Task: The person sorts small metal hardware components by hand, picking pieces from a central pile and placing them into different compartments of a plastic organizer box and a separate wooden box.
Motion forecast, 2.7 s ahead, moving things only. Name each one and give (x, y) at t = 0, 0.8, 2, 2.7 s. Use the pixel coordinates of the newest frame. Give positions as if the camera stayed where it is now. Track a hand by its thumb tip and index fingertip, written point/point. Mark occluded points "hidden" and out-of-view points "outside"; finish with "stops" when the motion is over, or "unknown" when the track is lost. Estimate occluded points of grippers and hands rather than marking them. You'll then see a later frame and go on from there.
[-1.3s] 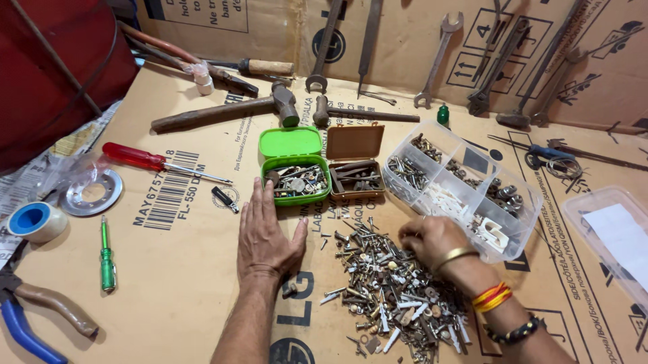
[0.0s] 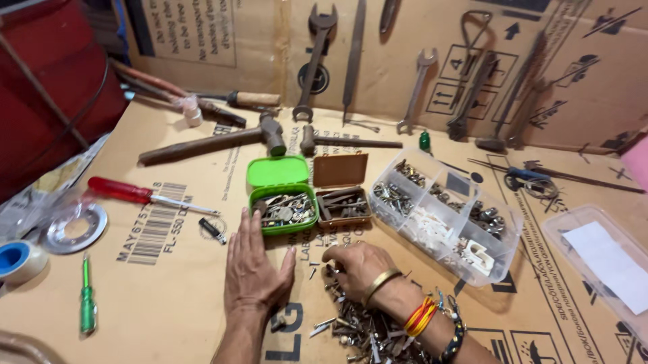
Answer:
small dark metal screw: (332, 268) hidden (439, 173) hidden
right hand: (339, 271)/(329, 261) (431, 167)/(424, 160) (426, 175)/(426, 165) (395, 254)/(389, 247)

